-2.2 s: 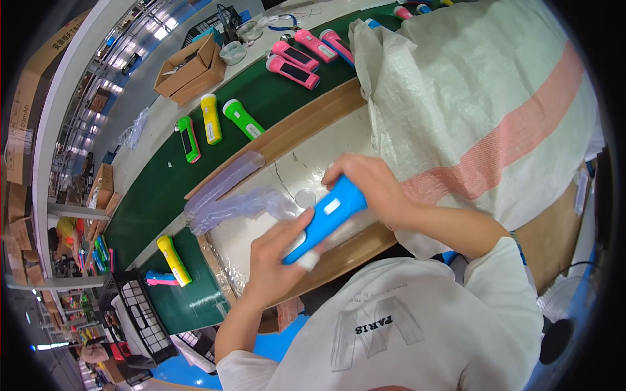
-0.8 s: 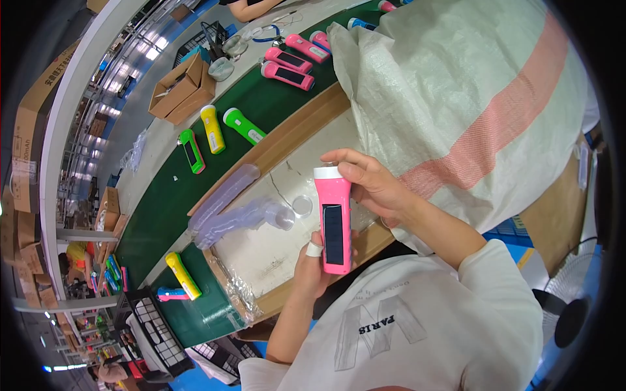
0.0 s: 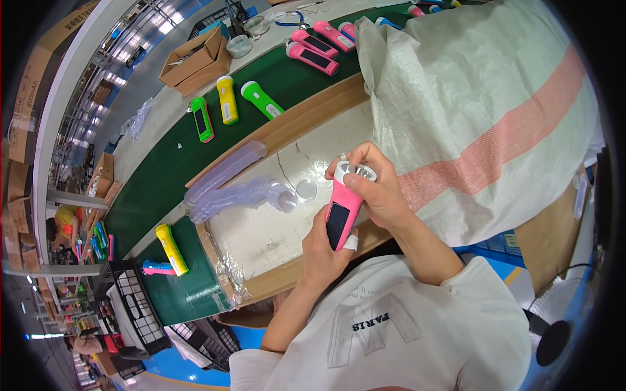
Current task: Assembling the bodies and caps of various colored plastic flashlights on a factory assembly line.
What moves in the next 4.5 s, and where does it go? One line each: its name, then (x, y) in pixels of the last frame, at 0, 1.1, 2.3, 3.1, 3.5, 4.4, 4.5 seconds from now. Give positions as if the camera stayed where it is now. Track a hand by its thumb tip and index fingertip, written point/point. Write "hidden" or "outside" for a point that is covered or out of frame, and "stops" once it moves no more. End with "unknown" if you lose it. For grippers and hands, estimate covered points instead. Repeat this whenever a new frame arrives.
blue and pink flashlight: (344, 205) (333, 195) (243, 102) stops
pink and blue flashlight: (334, 36) (334, 36) (334, 36) (343, 23) (345, 28) (310, 99) (315, 118)
blue and pink flashlight: (315, 43) (315, 43) (315, 43) (315, 43) (320, 41) (305, 116) (305, 116)
blue and pink flashlight: (312, 58) (312, 58) (312, 58) (312, 58) (337, 19) (336, 49) (336, 49)
white flashlight cap ring: hidden hidden (341, 115) (368, 93) (366, 94) stops
left hand: (356, 232)/(333, 205) (342, 225)/(322, 199) (316, 148)/(308, 127) (366, 37)/(352, 31) (358, 54)/(352, 46) (300, 135)/(307, 126) (297, 152)/(307, 142)
right hand: (347, 178)/(353, 169) (326, 158)/(327, 152) (352, 96)/(333, 109) (382, 84)/(361, 93) (381, 84)/(359, 91) (377, 81)/(364, 91) (375, 82)/(359, 92)

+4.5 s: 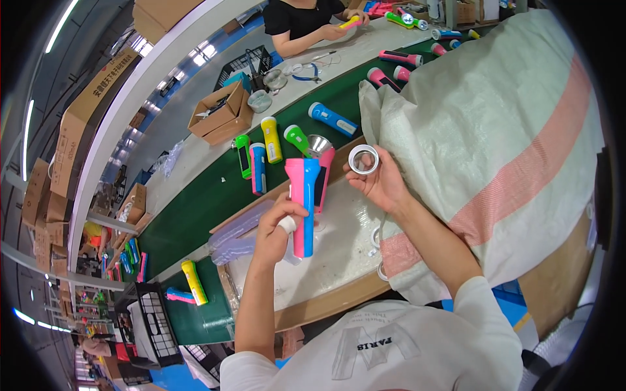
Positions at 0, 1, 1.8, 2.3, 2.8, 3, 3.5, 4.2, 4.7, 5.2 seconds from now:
pink and blue flashlight: (302, 203) (322, 239) (323, 263) (330, 254) (333, 269) (341, 260) (328, 259) (327, 275) (330, 294) (335, 289)
white flashlight cap ring: (363, 159) (347, 207) (349, 226) (352, 238) (354, 250) (350, 243) (341, 229) (331, 250) (339, 272) (341, 253)
left hand: (298, 220)/(306, 212) (303, 275)/(312, 246) (310, 290)/(311, 257) (313, 282)/(326, 254) (322, 297)/(327, 263) (333, 286)/(335, 254) (327, 276)/(320, 249) (335, 299)/(315, 265) (327, 326)/(340, 274) (326, 310)/(343, 267)
right hand: (376, 145)/(359, 158) (357, 196)/(338, 192) (353, 233)/(332, 223) (347, 223)/(332, 224) (339, 240)/(327, 245) (343, 227)/(337, 250) (339, 221)/(328, 220) (326, 248)/(314, 243) (355, 289)/(327, 278) (345, 249)/(339, 245)

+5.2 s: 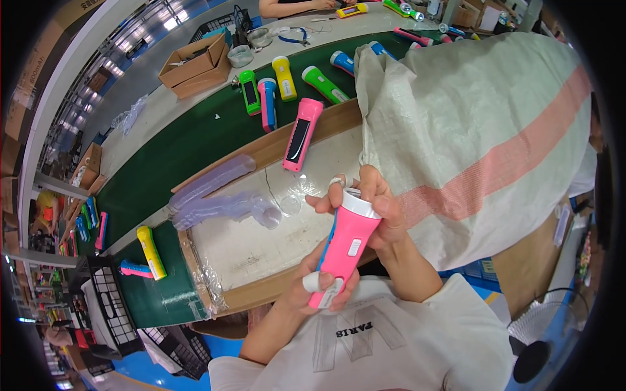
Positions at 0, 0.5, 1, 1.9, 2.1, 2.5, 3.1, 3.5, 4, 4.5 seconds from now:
pink and blue flashlight: (343, 249) (329, 222) (349, 261) (342, 248) (334, 231) (327, 240) (220, 145) (241, 129) stops
white flashlight cap ring: (361, 203) (344, 194) (353, 217) (349, 214) (343, 200) (333, 199) (214, 120) (223, 120) stops
white flashlight cap ring: hidden hidden hidden hidden hidden hidden (370, 169) (367, 170) (324, 164) (332, 155)
left hand: (336, 274)/(345, 226) (329, 254)/(318, 206) (328, 288)/(353, 252) (338, 275)/(337, 239) (339, 256)/(324, 219) (327, 254)/(317, 221) (233, 165)/(216, 146) (298, 197)/(301, 179) (294, 169)/(294, 163) (302, 142)/(292, 117)
right hand: (373, 195)/(359, 194) (344, 181)/(331, 168) (372, 213)/(355, 212) (355, 216)/(353, 208) (339, 201)/(342, 195) (352, 190)/(332, 186) (365, 177)/(371, 156) (362, 179)/(367, 173) (325, 181)/(326, 157) (331, 174)/(336, 138)

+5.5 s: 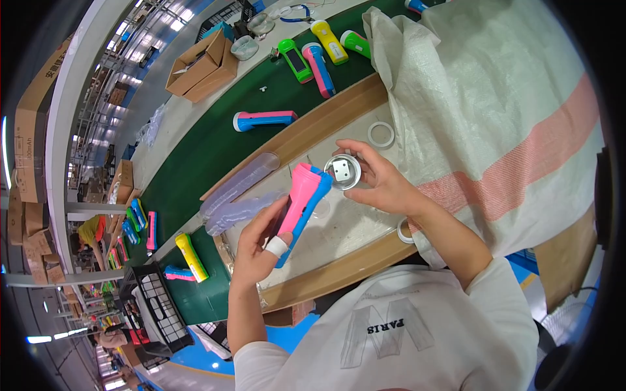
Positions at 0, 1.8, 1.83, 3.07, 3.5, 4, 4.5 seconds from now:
blue and pink flashlight: (299, 210) (343, 205) (342, 211) (340, 205) (359, 230) (366, 255) (365, 265)
white flashlight cap ring: (343, 171) (368, 183) (369, 186) (362, 176) (388, 204) (402, 233) (399, 243)
left hand: (289, 236)/(282, 198) (336, 230)/(341, 207) (335, 232)/(339, 210) (330, 241)/(335, 203) (332, 268)/(356, 238) (339, 286)/(360, 252) (338, 297)/(361, 269)
right hand: (349, 194)/(338, 145) (352, 160)/(339, 173) (351, 161)/(338, 175) (352, 161)/(344, 175) (362, 177)/(355, 205) (373, 208)/(360, 233) (371, 226)/(357, 242)

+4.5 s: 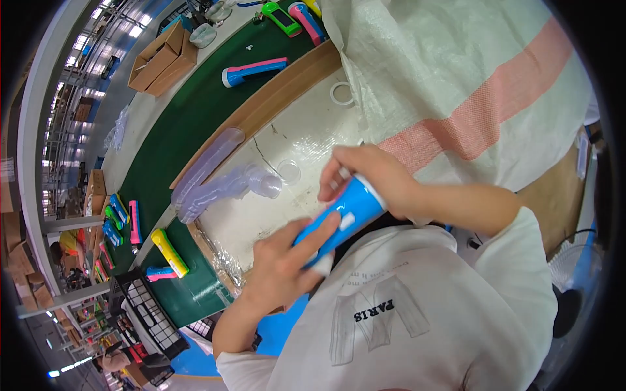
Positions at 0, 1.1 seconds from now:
blue and pink flashlight: (340, 219) (343, 241)
white flashlight cap ring: (372, 190) (336, 189)
left hand: (319, 260)/(337, 222) (357, 274)/(367, 234)
right hand: (339, 175)/(328, 196) (348, 185)/(337, 178)

